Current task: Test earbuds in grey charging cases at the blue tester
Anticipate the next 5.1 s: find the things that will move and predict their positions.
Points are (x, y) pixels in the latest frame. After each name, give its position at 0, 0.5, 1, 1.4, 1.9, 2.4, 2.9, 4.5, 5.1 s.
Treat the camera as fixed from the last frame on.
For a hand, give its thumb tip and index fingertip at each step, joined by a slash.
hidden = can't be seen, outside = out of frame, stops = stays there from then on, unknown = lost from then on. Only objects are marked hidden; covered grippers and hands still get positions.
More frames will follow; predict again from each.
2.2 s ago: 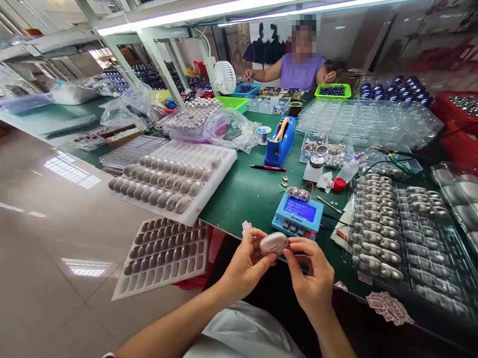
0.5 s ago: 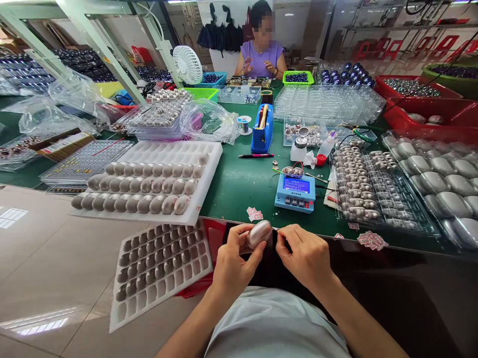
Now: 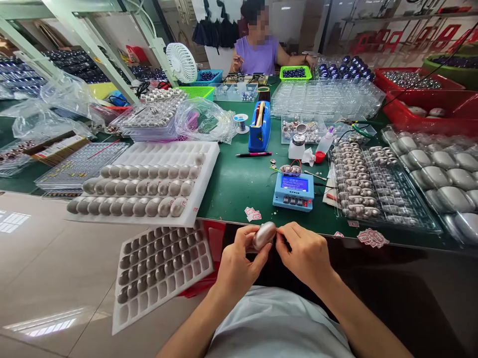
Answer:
grey charging case: (264, 236) (260, 231) (270, 240) (267, 237) (272, 238) (257, 232) (276, 235) (262, 229) (279, 237)
small red and white sticker: hidden (269, 234) (276, 247) (275, 243) (288, 254) (361, 243) hidden hidden hidden
left hand: (268, 246)/(261, 231) (262, 237)/(252, 226) (271, 249)/(262, 235) (270, 246)/(261, 233) (271, 244)/(261, 233) (258, 232)/(251, 229) (275, 243)/(269, 225) (263, 232)/(256, 221) (278, 246)/(266, 232)
right hand: (281, 232)/(280, 240) (287, 238)/(284, 239) (283, 244)/(286, 251) (284, 246)/(287, 247) (297, 256)/(299, 264) (354, 246)/(358, 246) (286, 248)/(292, 259) unknown

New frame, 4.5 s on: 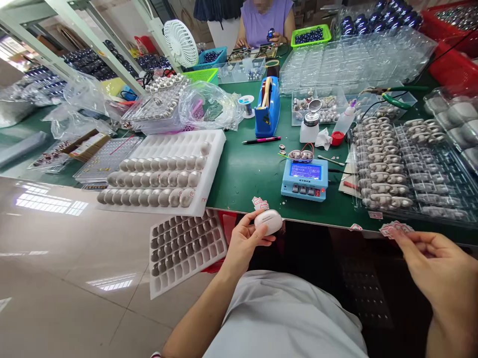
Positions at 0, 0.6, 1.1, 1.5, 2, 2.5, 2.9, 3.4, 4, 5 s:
grey charging case: (268, 222) (284, 231) (286, 231) (272, 223) (274, 240) (290, 252) (290, 225) (266, 137) stops
silver earbud: (295, 154) (295, 154) (295, 154) (295, 154) (295, 154) (295, 154) (295, 154) (295, 154) (297, 153) (259, 204)
silver earbud: (307, 155) (307, 155) (307, 155) (307, 155) (307, 155) (307, 155) (307, 155) (307, 155) (308, 151) (341, 208)
small red and white sticker: hidden hidden (294, 240) (325, 236) (412, 233) hidden hidden hidden hidden hidden
left hand: (270, 224)/(265, 212) (286, 240)/(274, 224) (285, 239)/(275, 222) (273, 226)/(264, 216) (283, 239)/(277, 228) (298, 274)/(291, 232) (296, 246)/(291, 203) (266, 141)/(262, 137) (298, 152)/(301, 151) (268, 211)/(263, 197)

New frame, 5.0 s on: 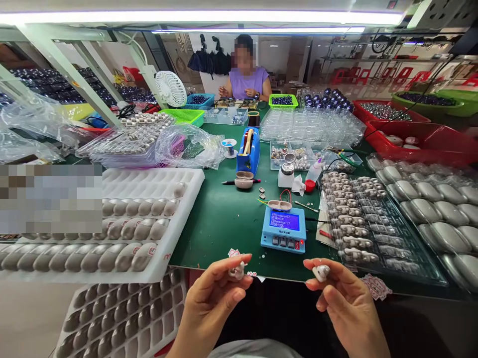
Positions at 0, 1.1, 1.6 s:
silver earbud: (237, 271) (250, 287) (241, 288)
silver earbud: (321, 271) (277, 276) (284, 275)
left hand: (247, 285)/(241, 261) (251, 293)/(255, 275) (246, 298)/(247, 278)
right hand: (327, 284)/(319, 264) (282, 279)/(274, 271) (280, 284)/(278, 269)

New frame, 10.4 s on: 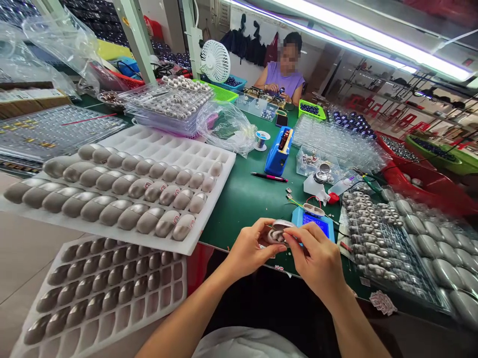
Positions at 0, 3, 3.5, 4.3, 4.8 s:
grey charging case: (279, 233) (148, 283) hidden hidden hidden
grey charging case: hidden hidden (142, 270) (275, 272) (296, 237)
left hand: (287, 248)/(281, 228) (151, 289)/(144, 286) (164, 272)/(158, 268) (277, 273)/(268, 263) (297, 239)/(290, 230)

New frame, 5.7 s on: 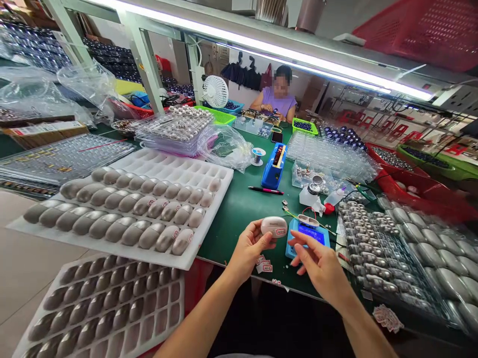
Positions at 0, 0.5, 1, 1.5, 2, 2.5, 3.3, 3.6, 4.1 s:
grey charging case: (274, 227) (273, 226) (272, 225) (273, 224) (246, 231) (243, 230) (260, 232) (264, 236) (260, 234)
left hand: (274, 232)/(271, 223) (275, 230)/(267, 221) (274, 227)/(266, 215) (275, 227)/(267, 216) (234, 212)/(258, 215) (236, 213)/(258, 212) (265, 226)/(265, 219) (274, 232)/(267, 224) (249, 218)/(263, 225)
right hand: (296, 245)/(289, 234) (306, 277)/(299, 267) (313, 279)/(303, 269) (316, 282)/(305, 273) (315, 283)/(305, 273) (314, 287)/(305, 275) (313, 284)/(304, 274) (313, 283)/(305, 273) (274, 259)/(270, 242)

